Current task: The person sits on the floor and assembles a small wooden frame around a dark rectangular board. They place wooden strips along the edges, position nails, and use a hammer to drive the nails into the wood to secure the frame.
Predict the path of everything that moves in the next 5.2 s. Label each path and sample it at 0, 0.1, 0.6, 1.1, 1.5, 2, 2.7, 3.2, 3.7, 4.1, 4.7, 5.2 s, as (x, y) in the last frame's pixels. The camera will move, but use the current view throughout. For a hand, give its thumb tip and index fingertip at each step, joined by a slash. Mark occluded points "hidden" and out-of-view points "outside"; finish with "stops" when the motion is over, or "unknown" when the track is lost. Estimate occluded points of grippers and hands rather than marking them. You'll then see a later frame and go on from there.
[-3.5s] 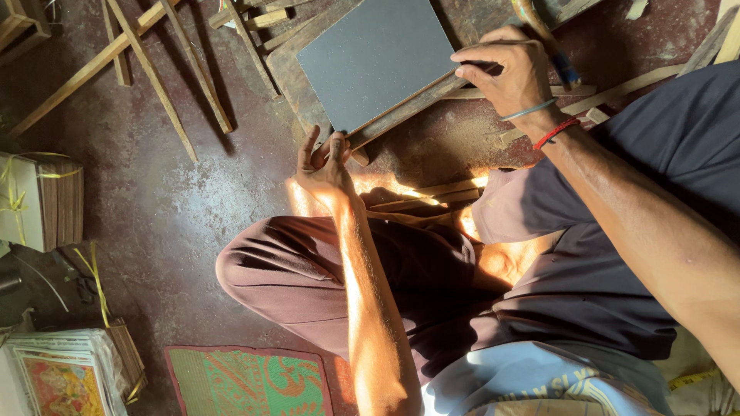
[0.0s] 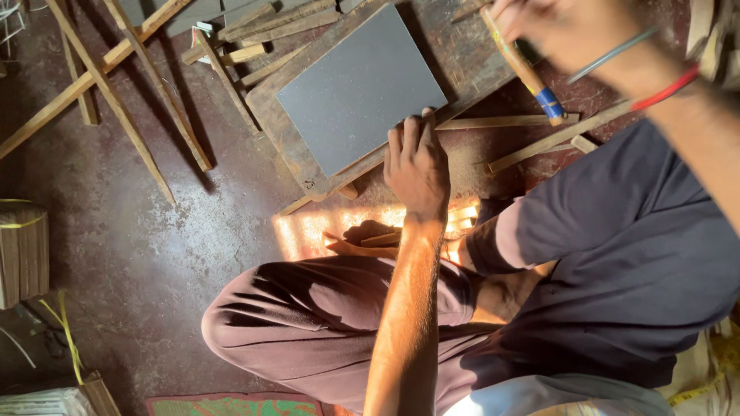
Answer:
left hand: (424, 123)/(428, 109) (430, 119)/(428, 111) (433, 115)/(426, 106) (432, 113)/(433, 117) (438, 112)/(435, 113) (440, 101)/(432, 103) (437, 109)/(430, 102) (440, 113)/(430, 99) (435, 104)/(428, 101) (445, 102)/(435, 101) (447, 103)/(436, 105) (449, 107)/(438, 106)

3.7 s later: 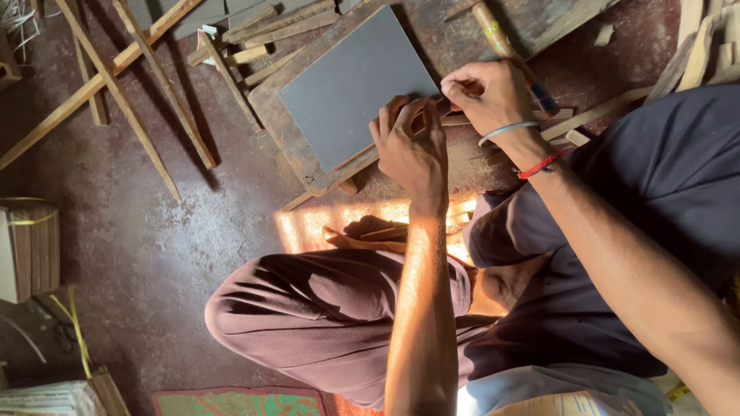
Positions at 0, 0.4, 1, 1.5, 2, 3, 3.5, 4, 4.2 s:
wooden-handled hammer with blue tape: (505, 49) (505, 49) (505, 49) (505, 49) (477, 41) (451, 114) (452, 105) (448, 108) (450, 113)
right hand: (446, 87)/(445, 82) (449, 94)/(444, 90) (449, 97)/(447, 91) (447, 96)/(447, 91) (482, 50)/(494, 9) (466, 114)/(460, 84) (469, 111)/(466, 80) (463, 107)/(460, 78) (467, 114)/(463, 85)

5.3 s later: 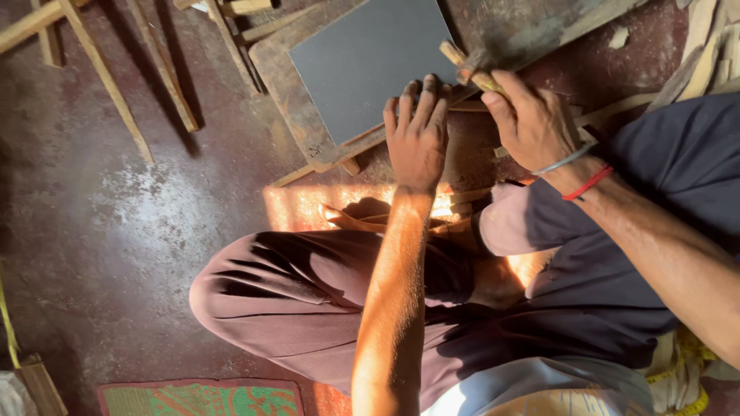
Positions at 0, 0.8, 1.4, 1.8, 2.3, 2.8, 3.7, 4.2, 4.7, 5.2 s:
wooden-handled hammer with blue tape: (495, 88) (500, 87) (519, 67) (525, 72) (503, 78) (505, 72) (556, 11) stops
dark rectangular board: (375, 60) (375, 64) (379, 62) (380, 62) (377, 58) (381, 58) (372, 55) (375, 54) (380, 59) (401, 54)
thin wooden frame strip: (379, 135) (381, 139) (382, 132) (382, 133) (382, 132) (382, 132) (375, 136) (376, 133) (382, 137) (424, 114)
left hand: (438, 111)/(444, 85) (439, 113)/(443, 86) (438, 111)/(444, 84) (438, 106)/(444, 83) (442, 105)/(445, 82) (440, 103)/(446, 77) (438, 96)/(439, 75) (441, 98)/(439, 73) (437, 110)/(444, 81) (334, 185)/(325, 171)
right hand: (490, 88)/(489, 72) (493, 87)/(494, 71) (513, 81)/(513, 68) (513, 80)/(516, 73) (505, 73)/(504, 66) (502, 76)/(505, 69) outside (469, 104)/(467, 103) (465, 129)/(463, 128) (493, 68)/(490, 67)

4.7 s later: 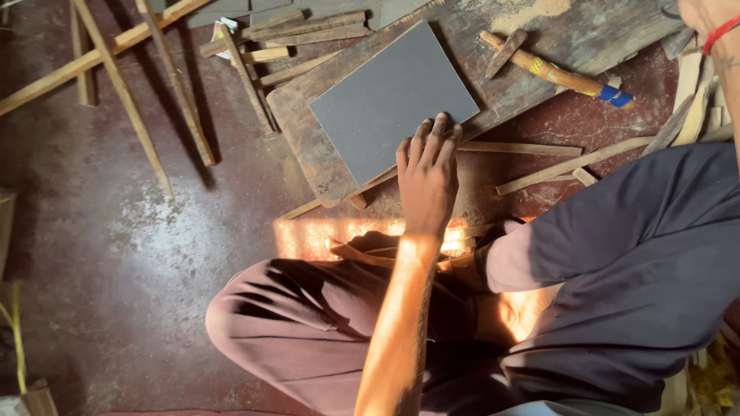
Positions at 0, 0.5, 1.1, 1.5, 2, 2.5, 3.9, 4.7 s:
wooden-handled hammer with blue tape: (552, 73) (552, 73) (552, 73) (552, 73) (552, 73) (552, 73) (552, 73) (514, 79)
dark rectangular board: (394, 103) (414, 99) (399, 101) (401, 95) (397, 94) (395, 97) (388, 98) (397, 83)
thin wooden frame strip: (393, 173) (434, 154) (427, 153) (459, 130) (456, 128) (455, 129) (424, 147) (430, 130)
left hand: (447, 150)/(454, 124) (346, 216)/(338, 203) (367, 176)/(366, 171) (366, 176)/(363, 169) (362, 178)/(360, 168) (368, 182)/(356, 173) (369, 174)/(361, 170) (372, 161)/(367, 157)
right hand: (473, 169)/(471, 167) (499, 115)/(497, 114) (440, 118)/(432, 114) (375, 163)/(367, 161) (366, 164)/(358, 156) (361, 169)/(354, 159) (438, 114)/(440, 93) (512, 93)/(507, 64)

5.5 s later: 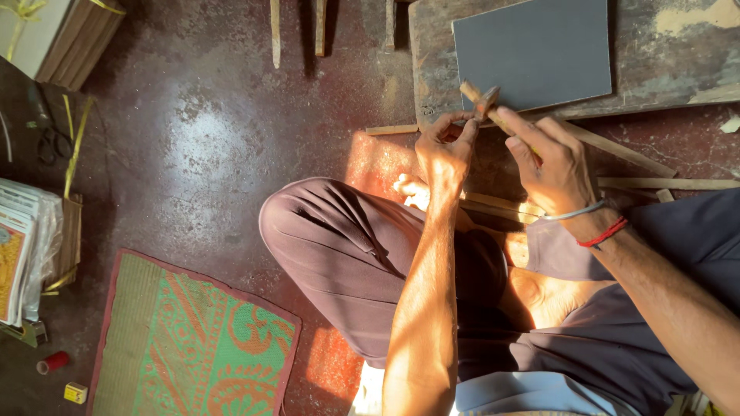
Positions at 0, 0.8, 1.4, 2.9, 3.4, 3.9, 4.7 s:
wooden-handled hammer with blue tape: (518, 131) (523, 133) (526, 125) (530, 133) (563, 140) (522, 134) (506, 130)
thin wooden frame strip: (553, 111) (554, 111) (552, 112) (561, 111) (531, 118) (545, 113) (545, 115)
left hand: (473, 120)/(471, 111) (475, 122)/(473, 113) (477, 121)/(474, 114) (481, 119)/(478, 111) (457, 121)/(457, 116) (463, 120)/(465, 123) (463, 122)/(467, 124)
right hand: (510, 139)/(505, 107) (515, 138)/(510, 104) (518, 135)/(515, 102) (523, 135)/(520, 101) (558, 149)/(560, 123) (520, 142)/(524, 113) (504, 135)/(507, 104)

